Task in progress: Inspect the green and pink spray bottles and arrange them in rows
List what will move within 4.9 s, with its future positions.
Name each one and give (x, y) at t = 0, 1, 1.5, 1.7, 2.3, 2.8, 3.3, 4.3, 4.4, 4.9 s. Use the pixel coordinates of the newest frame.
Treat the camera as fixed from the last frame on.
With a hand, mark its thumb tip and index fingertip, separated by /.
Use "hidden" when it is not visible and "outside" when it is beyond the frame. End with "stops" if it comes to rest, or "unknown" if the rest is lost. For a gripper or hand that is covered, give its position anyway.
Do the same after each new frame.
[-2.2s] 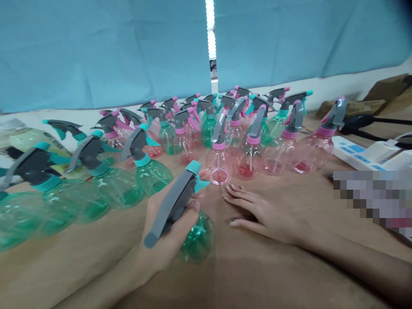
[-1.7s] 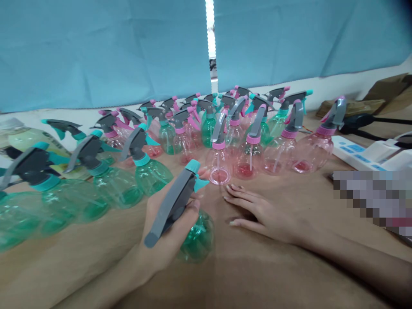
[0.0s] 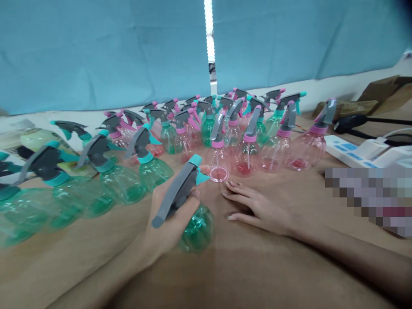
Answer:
green spray bottle: (191, 212) (193, 207) (189, 170) (188, 165) (183, 159) stops
light pink spray bottle: (218, 154) (218, 154) (218, 154) (218, 154) (218, 154) (218, 154) (218, 153) (220, 204) (217, 209) (208, 214)
left hand: (199, 193)/(205, 183) (191, 205)/(181, 172) (183, 226)/(182, 202) (185, 230)/(185, 206) (187, 239)/(188, 213) (212, 245)/(207, 235) (219, 218)/(221, 195) (237, 181)/(223, 153) (234, 183)/(225, 156) (215, 192)/(223, 175)
right hand: (232, 220)/(222, 194) (185, 229)/(188, 195) (183, 188)/(189, 159) (182, 180)/(187, 159) (201, 187)/(203, 158) (231, 174)/(232, 157) (213, 164)/(222, 142) (204, 244)/(216, 199) (200, 256)/(212, 201) (233, 208)/(226, 192)

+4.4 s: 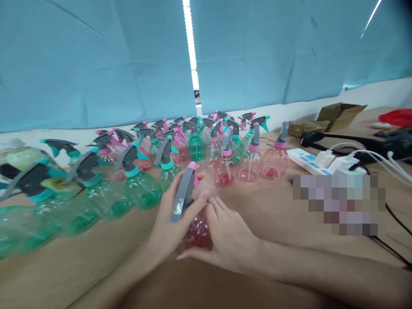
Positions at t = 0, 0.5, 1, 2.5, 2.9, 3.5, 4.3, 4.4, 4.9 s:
light pink spray bottle: (194, 215) (184, 218) (184, 216) hidden (187, 214) stops
left hand: (207, 191)/(201, 169) (192, 200)/(199, 185) (193, 205)/(198, 193) unknown
right hand: (179, 261)/(194, 211) (215, 217)/(210, 202) (216, 220)/(209, 201) stops

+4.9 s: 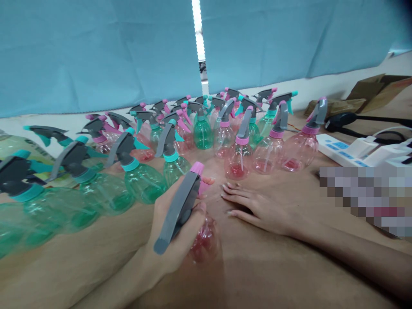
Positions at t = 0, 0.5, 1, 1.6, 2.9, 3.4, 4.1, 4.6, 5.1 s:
left hand: (202, 204)/(210, 185) (203, 204)/(209, 200) (202, 205)/(201, 208) (201, 206)/(204, 204) (205, 203)/(210, 204) (205, 203)/(211, 201) (211, 198)/(212, 193) (209, 198)/(211, 188) (209, 199)/(211, 182)

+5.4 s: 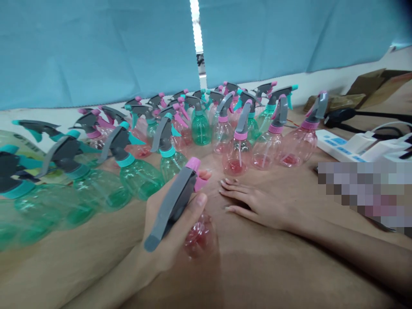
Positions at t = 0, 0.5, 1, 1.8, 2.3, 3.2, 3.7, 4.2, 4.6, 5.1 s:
light pink spray bottle: (192, 220) (192, 220) (192, 222) (194, 220) (194, 220) (193, 221) (195, 221) (197, 222) (204, 216) (221, 188)
left hand: (204, 194)/(207, 177) (204, 194)/(207, 180) (202, 191)/(205, 192) (201, 195)/(207, 192) (202, 194)/(203, 197) (203, 195)/(206, 196) unknown
right hand: (228, 212)/(217, 191) (228, 212)/(217, 191) (228, 212)/(217, 191) (228, 212)/(218, 191) (228, 212)/(218, 192) (228, 212)/(218, 191) (228, 212)/(218, 191) (228, 213)/(218, 193) (229, 213)/(216, 196) (221, 223)/(218, 177)

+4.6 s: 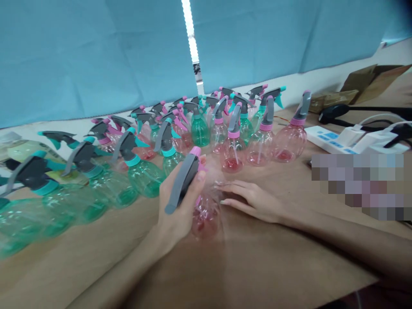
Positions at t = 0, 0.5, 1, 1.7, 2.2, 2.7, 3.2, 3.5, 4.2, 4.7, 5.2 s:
light pink spray bottle: (199, 201) (215, 179) (207, 173) (203, 154) (202, 151) stops
darker pink spray bottle: (233, 143) (233, 143) (233, 143) (233, 143) (233, 143) (233, 143) (233, 148) (239, 177) (202, 210) (198, 209) (196, 206)
left hand: (204, 172)/(206, 163) (223, 147)/(218, 147) (206, 180)/(193, 162) (196, 210)/(200, 202) (195, 210)/(199, 203) (194, 208)/(198, 202) (193, 205)/(196, 202) (218, 195)/(211, 179) (219, 182)/(220, 171) (206, 189)/(213, 181) (202, 195)/(213, 189)
right hand: (226, 204)/(214, 190) (216, 210)/(214, 171) (212, 186)/(209, 164) (206, 165)/(207, 145) (219, 157)/(224, 134) (227, 144)/(244, 121) (224, 149)/(236, 146) (226, 184)/(240, 172) (187, 255)/(190, 189) (230, 200)/(225, 186) (231, 203)/(225, 183)

